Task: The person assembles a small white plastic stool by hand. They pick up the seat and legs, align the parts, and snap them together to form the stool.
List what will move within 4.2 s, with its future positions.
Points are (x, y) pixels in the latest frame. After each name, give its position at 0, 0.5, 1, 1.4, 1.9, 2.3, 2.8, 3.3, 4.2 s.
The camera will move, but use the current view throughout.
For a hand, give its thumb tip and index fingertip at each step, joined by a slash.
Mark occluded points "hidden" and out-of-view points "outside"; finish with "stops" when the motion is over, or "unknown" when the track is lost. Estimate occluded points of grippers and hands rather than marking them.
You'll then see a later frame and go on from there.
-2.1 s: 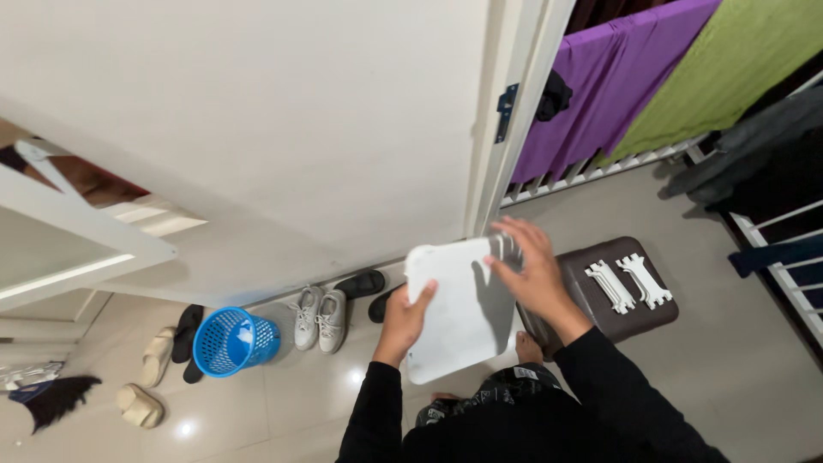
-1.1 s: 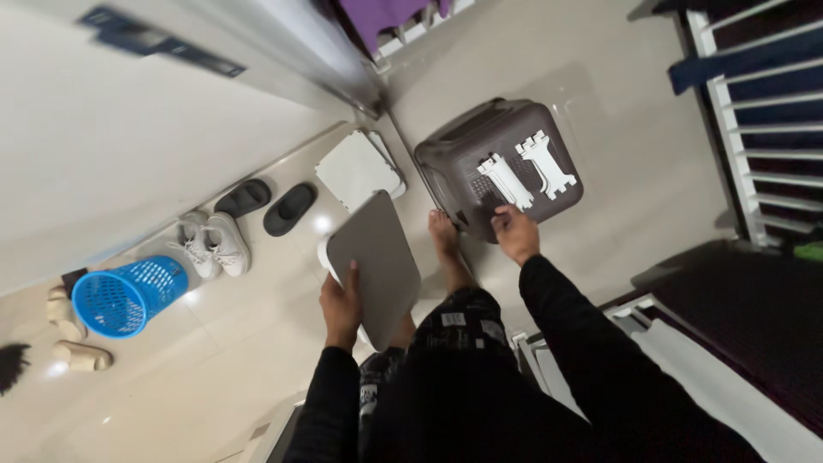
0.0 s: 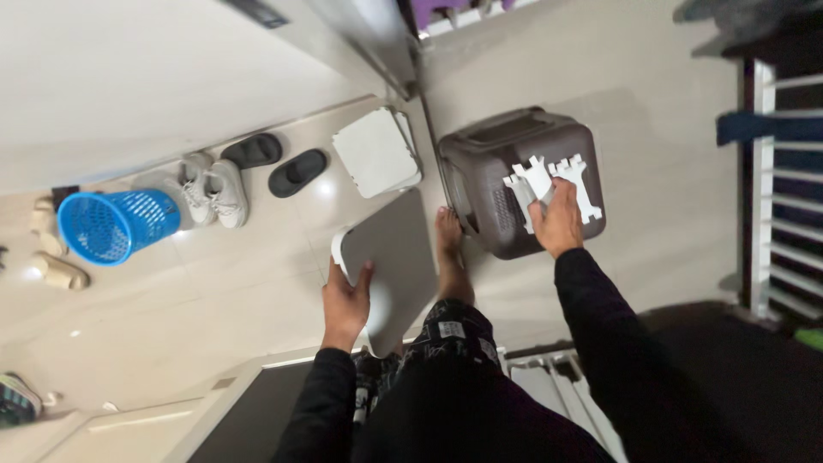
white square plastic stool seat: (390, 270) (274, 315) (127, 397) (48, 394) (31, 388) (38, 386) (54, 370) (67, 372) (78, 376)
white plastic stool leg: (538, 184) (366, 205) (275, 255) (225, 285) (218, 307) (225, 303) (229, 302) (265, 290) (309, 277)
left hand: (367, 268)/(350, 252) (239, 310)/(205, 291) (68, 395)/(41, 380) (51, 417)/(11, 403) (63, 424)/(5, 413) (70, 417)/(13, 408) (88, 407)/(33, 393) (69, 405)/(51, 380) (77, 402)/(55, 377)
right hand: (535, 202)/(555, 180) (300, 270)/(290, 239) (70, 372)/(89, 372) (51, 457)/outside outside outside outside/(14, 439) (101, 440)/(87, 398) (129, 409)/(152, 399)

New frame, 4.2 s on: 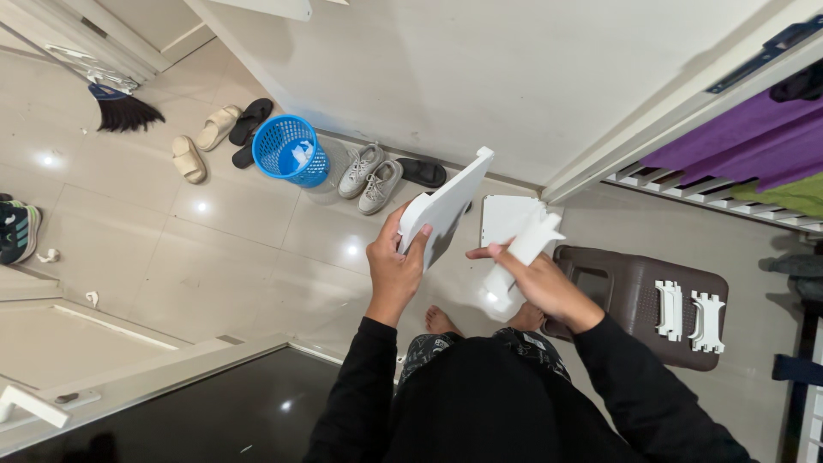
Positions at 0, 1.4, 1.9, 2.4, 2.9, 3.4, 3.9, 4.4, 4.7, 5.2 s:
white square plastic stool seat: (445, 208) (472, 210) (481, 214) (488, 215) (483, 215) (482, 218) (429, 226) (436, 227) (440, 228) (480, 209)
white plastic stool leg: (522, 255) (491, 265) (495, 266) (496, 271) (495, 271) (493, 274) (512, 266) (562, 247) (557, 250) (488, 268)
left hand: (428, 226)/(416, 201) (447, 241)/(451, 208) (448, 241)/(455, 212) (451, 243)/(457, 213) (446, 244)/(453, 210) (443, 248)/(449, 216) (402, 221)/(385, 198) (383, 220)/(367, 200) (388, 221)/(373, 201) (449, 234)/(445, 196)
right hand: (495, 249)/(475, 258) (476, 245)/(463, 249) (473, 248)/(466, 246) (476, 249)/(467, 252) (472, 248)/(463, 250) (469, 250)/(461, 255) (496, 245)/(482, 249) (558, 219)/(542, 226) (550, 222)/(534, 228) (475, 250)/(469, 254)

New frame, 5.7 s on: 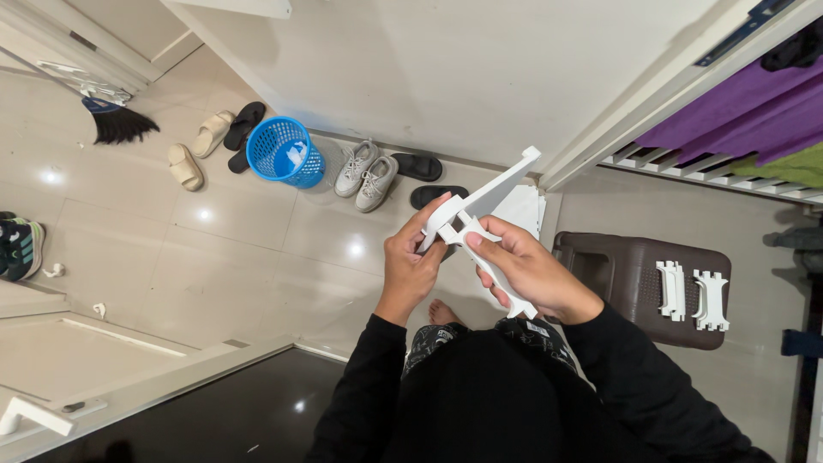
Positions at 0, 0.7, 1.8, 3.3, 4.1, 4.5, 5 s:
white square plastic stool seat: (481, 198) (432, 205) (540, 196) (504, 207) (502, 210) (514, 231) (481, 251)
white plastic stool leg: (490, 265) (502, 257) (508, 218) (508, 269) (513, 273) (498, 290) (508, 290)
left hand: (443, 240)/(446, 196) (390, 214)/(366, 182) (475, 257)/(464, 211) (463, 242)/(471, 222) (467, 243)/(476, 219) (476, 241)/(482, 219) (482, 248)/(481, 219)
right hand: (469, 237)/(460, 246) (509, 233)/(484, 218) (484, 235)/(480, 222) (491, 249)/(476, 249) (499, 236)/(485, 237) (507, 243)/(502, 210) (513, 244)/(503, 215)

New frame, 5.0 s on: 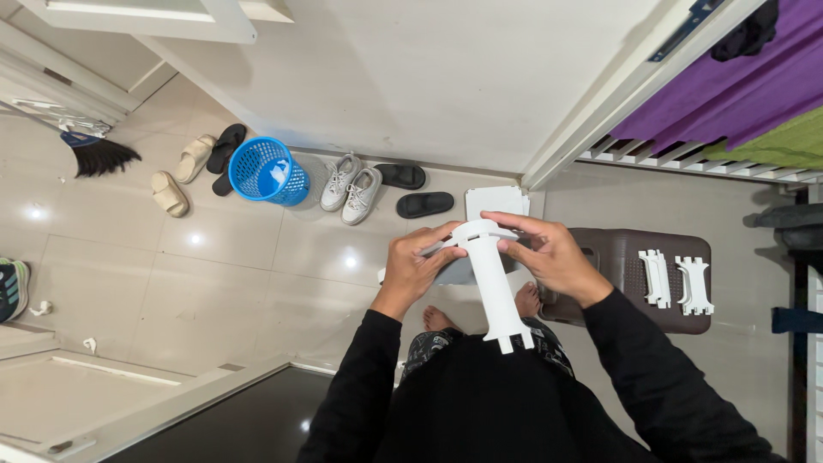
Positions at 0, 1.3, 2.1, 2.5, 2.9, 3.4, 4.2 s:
white square plastic stool seat: (465, 255) (492, 228) (611, 209) (560, 216) (571, 224) (575, 247) (555, 219)
white plastic stool leg: (495, 291) (405, 229) (560, 145) (631, 135) (634, 207) (623, 237) (626, 188)
white plastic stool leg: (656, 278) (656, 278) (656, 278) (656, 278) (656, 278) (643, 256) (650, 199)
left hand: (466, 252)/(464, 224) (410, 213)/(410, 194) (477, 177)/(477, 177) (563, 222)/(551, 230) (570, 224)/(561, 217) (578, 244)/(567, 239) (543, 225)/(533, 228)
right hand: (497, 246)/(484, 217) (564, 227)/(552, 218) (680, 221)/(660, 218) (593, 255)/(571, 252) (599, 282)/(598, 280) (630, 273)/(653, 264) (625, 219)/(643, 190)

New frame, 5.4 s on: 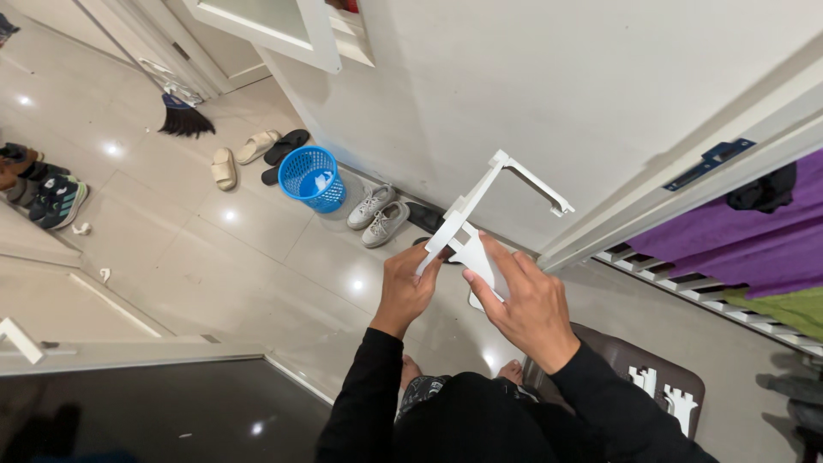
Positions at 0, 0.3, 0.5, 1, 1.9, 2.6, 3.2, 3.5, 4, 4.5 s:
white square plastic stool seat: (463, 212) (470, 214) (473, 214) (476, 224) (465, 267) (477, 265) (475, 280) (490, 292) (486, 282) (534, 271)
white plastic stool leg: (538, 184) (545, 191) (553, 194) (543, 211) (516, 296) (569, 298) (612, 299) (570, 261) (529, 196) (473, 235)
white plastic stool leg: (480, 264) (486, 258) (488, 254) (494, 249) (496, 306) (503, 306) (466, 265) (476, 264) (406, 239) (434, 269)
left hand: (440, 255)/(447, 245) (447, 252)/(453, 238) (451, 254)/(456, 246) (453, 258)/(458, 249) (471, 282)/(464, 267) (473, 275)/(477, 253) (434, 248)/(439, 237) (439, 254)/(443, 245) (404, 256)/(422, 257) (475, 275)/(477, 271)
right hand: (469, 273)/(483, 231) (473, 272)/(489, 231) (475, 273)/(494, 232) (478, 272)/(498, 234) (499, 265)/(492, 237) (506, 270)/(497, 249) (537, 241)/(542, 219) (573, 266)/(576, 260) (558, 298)/(565, 282) (585, 285)/(585, 271)

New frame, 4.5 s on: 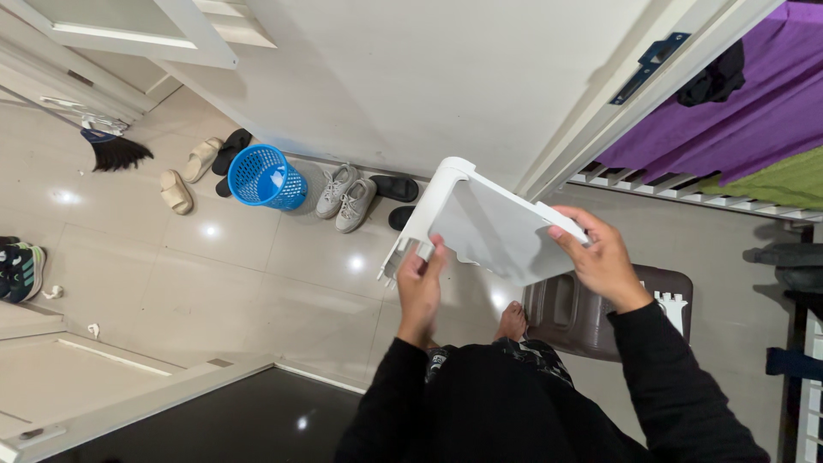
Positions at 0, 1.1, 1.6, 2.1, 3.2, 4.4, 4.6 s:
white square plastic stool seat: (499, 229) (475, 254) (479, 250) (455, 205) (481, 223) (492, 251) (503, 258)
white plastic stool leg: (428, 210) (503, 297) (498, 305) (500, 254) (496, 269) (502, 328) (519, 329)
white plastic stool leg: (391, 264) hidden (389, 276) (436, 314) (449, 323) (513, 294) (534, 299)
left hand: (441, 250)/(444, 243) (470, 261)/(472, 228) (472, 266)/(472, 235) (468, 257)/(467, 233) (474, 255)/(475, 247) (490, 264)/(482, 248) (502, 266)/(495, 253)
right hand: (551, 231)/(549, 215) (504, 250)/(490, 223) (502, 257)/(488, 235) (500, 270)/(499, 254) (479, 267)/(481, 281) (564, 291)/(565, 283) (595, 303)/(600, 301)

